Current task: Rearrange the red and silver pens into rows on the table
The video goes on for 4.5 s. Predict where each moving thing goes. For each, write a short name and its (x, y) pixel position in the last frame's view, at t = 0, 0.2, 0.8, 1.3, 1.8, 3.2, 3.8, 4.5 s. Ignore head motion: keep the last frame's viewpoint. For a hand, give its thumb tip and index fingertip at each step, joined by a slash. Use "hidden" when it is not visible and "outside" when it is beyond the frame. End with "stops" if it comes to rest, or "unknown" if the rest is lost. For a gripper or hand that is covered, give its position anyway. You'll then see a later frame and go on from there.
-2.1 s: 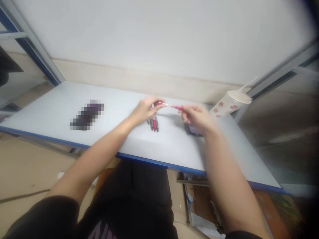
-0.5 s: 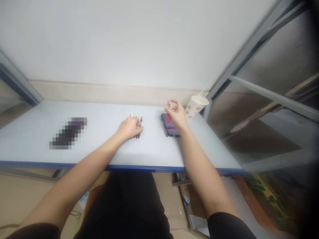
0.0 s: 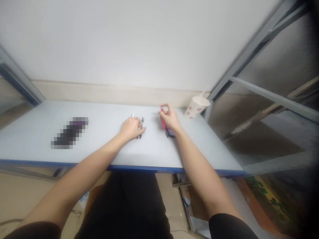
red pen: (163, 120) (163, 120) (172, 118) (165, 121) (163, 122) (164, 131) stops
silver pen with dark grip: (142, 127) (142, 127) (141, 125) (141, 125) (142, 124) (143, 120) (139, 113) (144, 120)
left hand: (144, 128)/(139, 129) (143, 127)/(139, 129) (141, 127)/(139, 129) (144, 127)/(139, 129) (141, 125)/(139, 130) (144, 121)/(140, 125) (139, 113)/(135, 108) (141, 117)/(136, 126)
right hand: (159, 114)/(160, 109) (159, 112)/(160, 108) (170, 104)/(174, 102) (159, 108)/(162, 106) (158, 112)/(161, 109) (159, 117)/(157, 115) (143, 118)/(149, 126) (149, 120)/(152, 123)

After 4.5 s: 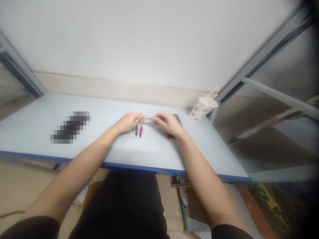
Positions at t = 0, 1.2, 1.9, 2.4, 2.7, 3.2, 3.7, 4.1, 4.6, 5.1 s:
silver pen with dark grip: (148, 119) (157, 112) (160, 111) (153, 114) (155, 115) (159, 110) (160, 110) (159, 110) (154, 115) (152, 115)
left hand: (144, 115)/(139, 124) (147, 115)/(144, 125) (147, 119)/(144, 122) stops
right hand: (152, 119)/(155, 122) (166, 105)/(165, 98) (173, 100)/(173, 97) (159, 110)/(161, 110) (160, 109)/(162, 109) (170, 104)/(173, 100) (171, 103)/(175, 100) (171, 104)/(174, 100) (159, 111)/(161, 112) (157, 114)/(159, 119)

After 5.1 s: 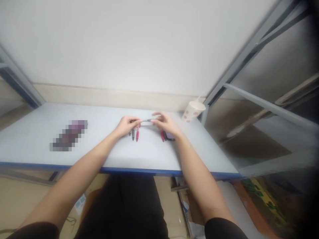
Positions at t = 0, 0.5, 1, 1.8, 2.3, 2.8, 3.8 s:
silver pen with dark grip: (147, 120) (146, 120) (144, 122) (140, 120) (138, 123) (138, 118) (148, 127)
left hand: (142, 122)/(140, 126) (141, 121)/(140, 124) (141, 122)/(139, 126) (137, 114)/(132, 115) (135, 112)/(129, 114) (133, 110)/(131, 114) (140, 116)/(139, 118)
right hand: (151, 119)/(154, 123) (149, 120)/(152, 124) (148, 121)/(150, 126) (143, 122)/(148, 131) (138, 129)/(143, 130) (143, 121)/(146, 129) (146, 125)/(146, 113)

